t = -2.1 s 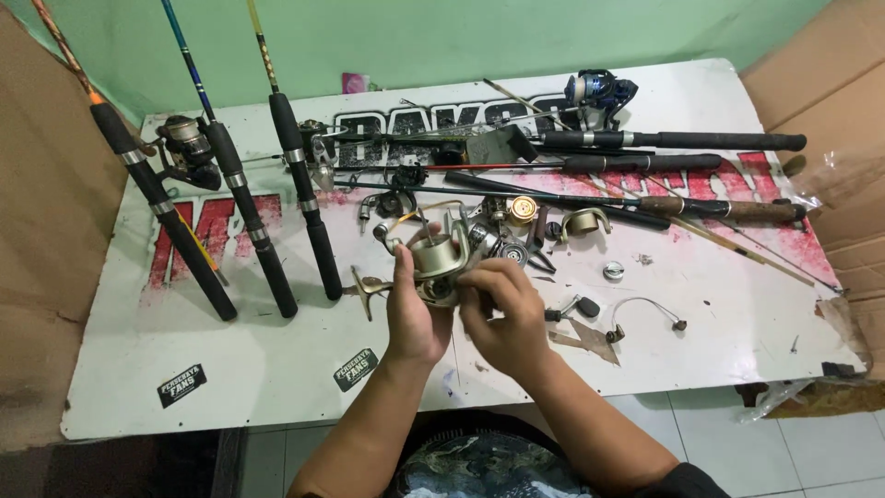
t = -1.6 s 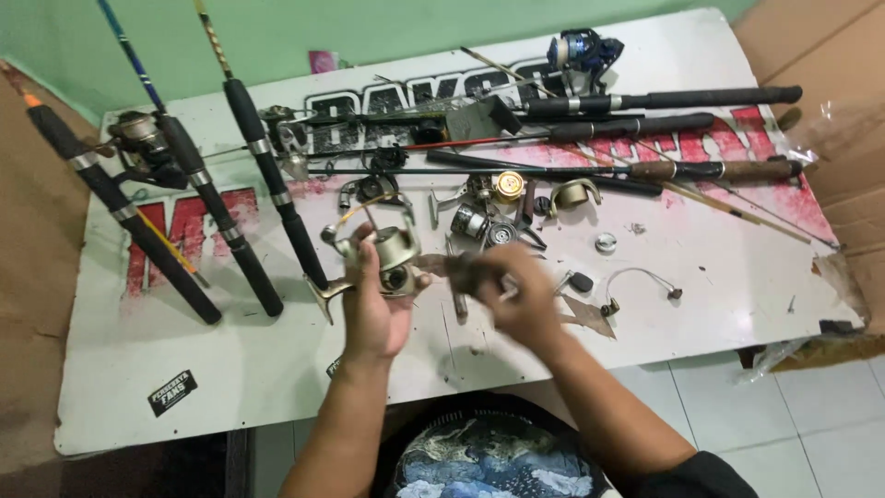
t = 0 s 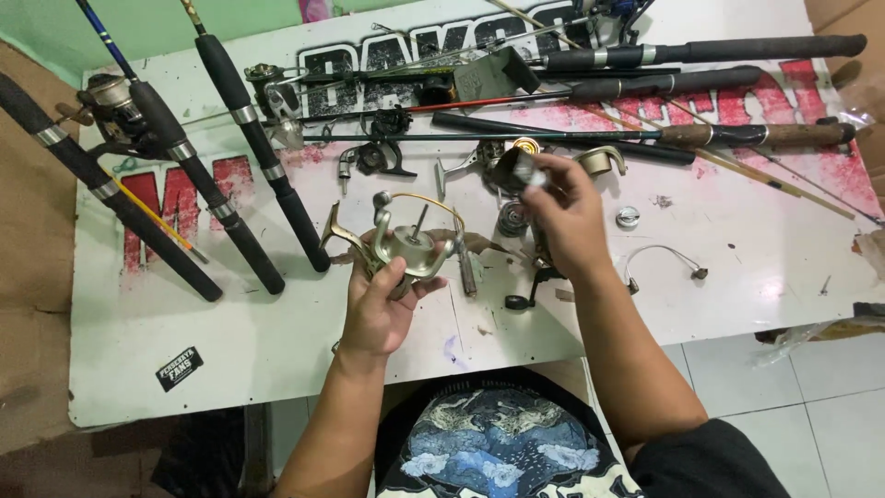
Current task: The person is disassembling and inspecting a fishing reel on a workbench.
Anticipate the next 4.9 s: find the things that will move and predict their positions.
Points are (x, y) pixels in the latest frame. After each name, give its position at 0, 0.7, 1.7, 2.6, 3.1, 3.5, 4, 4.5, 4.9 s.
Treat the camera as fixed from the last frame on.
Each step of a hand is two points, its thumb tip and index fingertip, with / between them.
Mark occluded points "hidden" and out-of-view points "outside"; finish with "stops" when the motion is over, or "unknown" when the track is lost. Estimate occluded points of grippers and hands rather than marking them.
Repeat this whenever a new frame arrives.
silver spinning reel body: (407, 252) (431, 268) (413, 279) (408, 279) (407, 281) (408, 275) (444, 246) (428, 261) (441, 263)
dark metal spool with line: (516, 170) (494, 246) (459, 303) (453, 308) (451, 311) (456, 300) (482, 260) (471, 274) (475, 269)
left hand: (398, 261)/(390, 230) (449, 289)/(425, 245) (413, 309)/(415, 256) (404, 315)/(413, 255) (409, 318)/(412, 256) (410, 313)/(412, 246) (430, 261)/(446, 226) (443, 286)/(439, 233) (463, 294)/(451, 241)
right hand: (520, 193)/(528, 159) (491, 266)/(500, 208) (445, 315)/(446, 267) (428, 312)/(453, 262) (427, 317)/(439, 267) (427, 315)/(437, 254) (468, 275)/(481, 225) (493, 267)/(478, 247) (493, 266)/(492, 259)

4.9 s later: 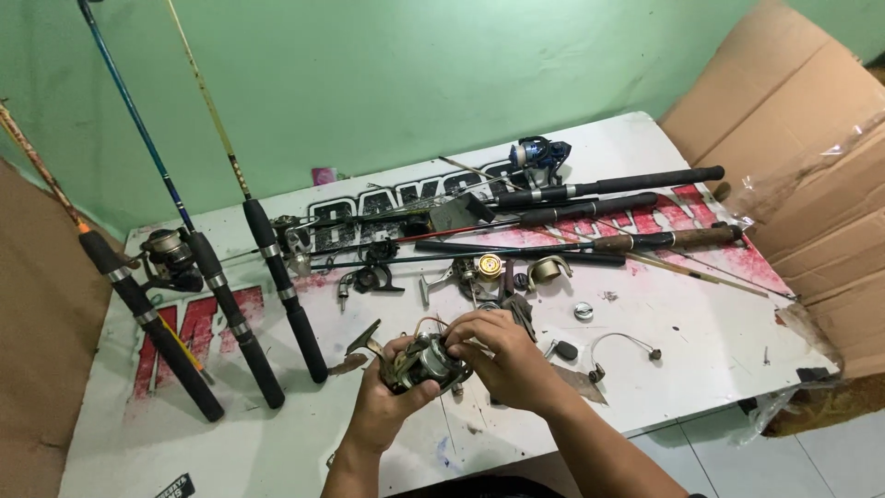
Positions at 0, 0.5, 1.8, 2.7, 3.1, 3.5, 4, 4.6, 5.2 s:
silver spinning reel body: (412, 365) (378, 345) (399, 342) (405, 334) stops
dark metal spool with line: (437, 360) (391, 331) (409, 319) stops
small gray-brown rag: (519, 310) (511, 317) (430, 347) (405, 359) (438, 337) (414, 351) (411, 357) (414, 347) (416, 348)
left hand: (433, 390)/(419, 346) (387, 346)/(383, 336) (399, 339)/(399, 314) (384, 332)/(396, 314) (390, 332)/(403, 315) (385, 330)/(399, 315) stops
right hand: (451, 356)/(449, 349) (489, 333)/(491, 310) (425, 351)/(422, 334) (417, 362)/(410, 353) (437, 341)/(428, 323) (426, 355)/(421, 347) (419, 362)/(415, 348) (424, 351)/(416, 329) (422, 349)/(414, 344)

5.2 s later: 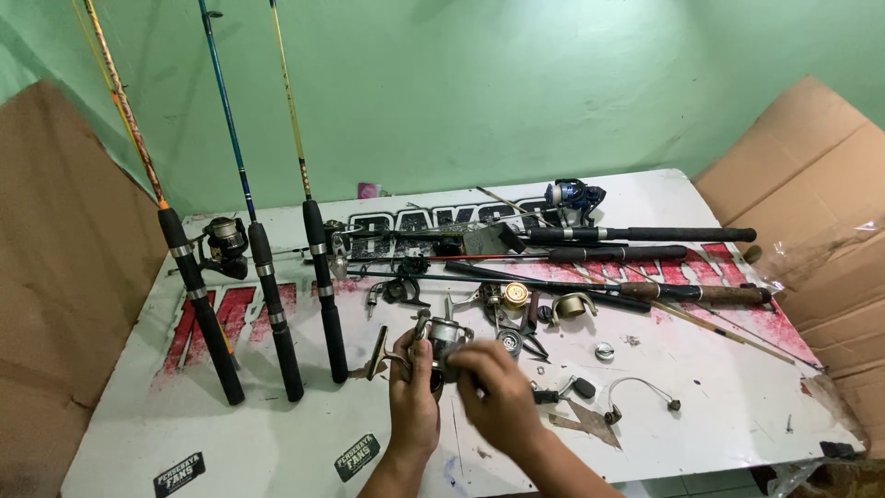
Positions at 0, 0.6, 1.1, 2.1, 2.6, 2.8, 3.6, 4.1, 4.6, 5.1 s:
small gray-brown rag: (454, 365) (451, 367) (445, 381) (458, 370) (480, 348) (483, 363) (488, 362) (473, 366) (475, 369) (459, 366)
left hand: (421, 347)/(430, 332) (424, 349)/(438, 335) (422, 351)/(438, 342) (430, 349)/(433, 332) (415, 338)/(445, 331) (429, 351)/(443, 332) (433, 348)/(441, 333) (438, 354)/(437, 338) (417, 349)/(430, 338) (418, 354)/(428, 338)
right hand: (457, 367)/(451, 361) (460, 373)/(454, 366) (450, 385)/(439, 371) (459, 365)/(459, 362) (480, 368)/(481, 348) (469, 370)/(469, 354) (475, 355)/(470, 341) (469, 360)/(463, 354) (459, 364)/(458, 357) (460, 365)/(457, 360)

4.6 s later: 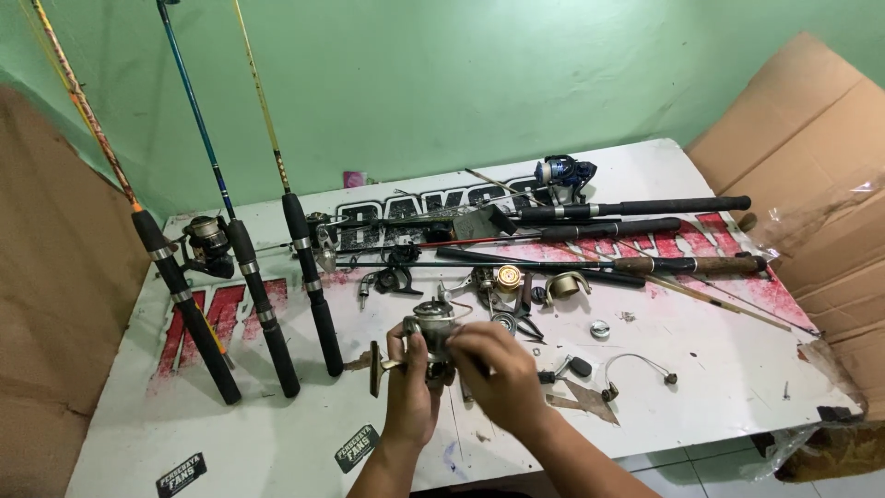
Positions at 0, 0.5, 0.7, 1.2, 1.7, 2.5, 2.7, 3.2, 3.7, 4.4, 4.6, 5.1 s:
small gray-brown rag: (467, 357) (451, 354) (443, 351) (445, 353) (467, 359) (466, 358) (480, 359) (463, 359) (449, 354) (442, 356) (475, 358) (482, 358)

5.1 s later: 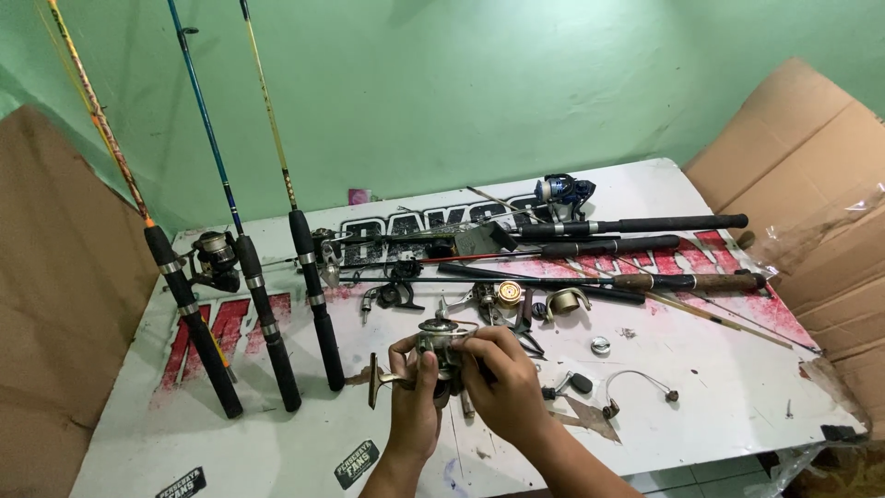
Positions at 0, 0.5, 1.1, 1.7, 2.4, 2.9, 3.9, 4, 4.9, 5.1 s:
small gray-brown rag: (480, 367) (467, 366) (469, 365) (468, 371) (458, 367) (456, 369) (449, 372) (468, 365) stops
right hand: (462, 357)/(458, 345) (462, 361)/(456, 356) (463, 359)/(458, 347) (456, 366)/(451, 353) (459, 359)/(452, 352) (459, 364)/(454, 358) (457, 374)/(450, 366) (460, 355)/(460, 353) stops

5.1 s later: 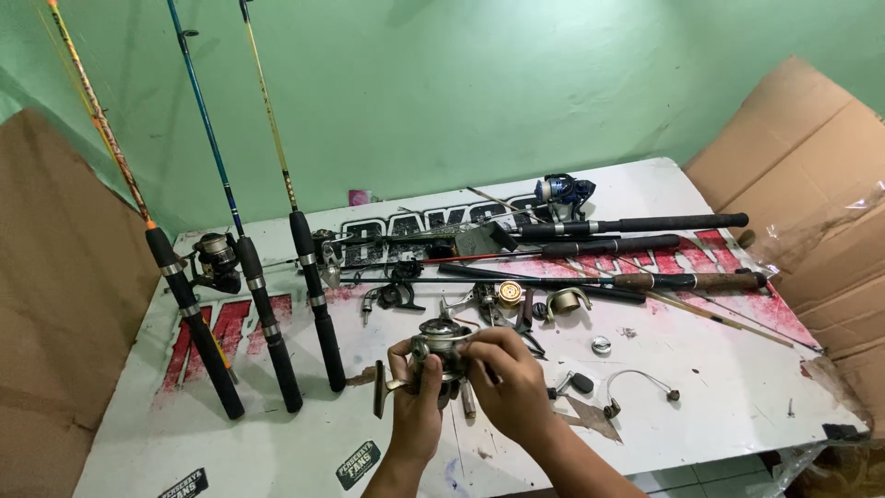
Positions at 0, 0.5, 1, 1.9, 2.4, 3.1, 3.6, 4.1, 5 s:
dark metal spool with line: (440, 331) (433, 333) (427, 334) (431, 340) (434, 335) (437, 331) (438, 331) (446, 339) (453, 345)
small gray-brown rag: (472, 364) (455, 366) (458, 381) (477, 369) (462, 373) (462, 385) (462, 374) (473, 365) (478, 368)
left hand: (426, 361)/(423, 344) (418, 363)/(418, 348) (416, 358)/(419, 347) (425, 367)/(427, 344) (420, 366)/(424, 350) (429, 368)/(420, 346) (430, 368)/(422, 346) (446, 368)/(435, 351) (454, 372)/(438, 350)
right hand: (466, 359)/(464, 351) (456, 373)/(452, 364) (450, 379)/(446, 370) (462, 365)/(460, 354) (456, 371)/(453, 364) (443, 375)/(443, 365) (449, 370)/(449, 363) (473, 371)/(473, 355) (477, 372)/(474, 356)

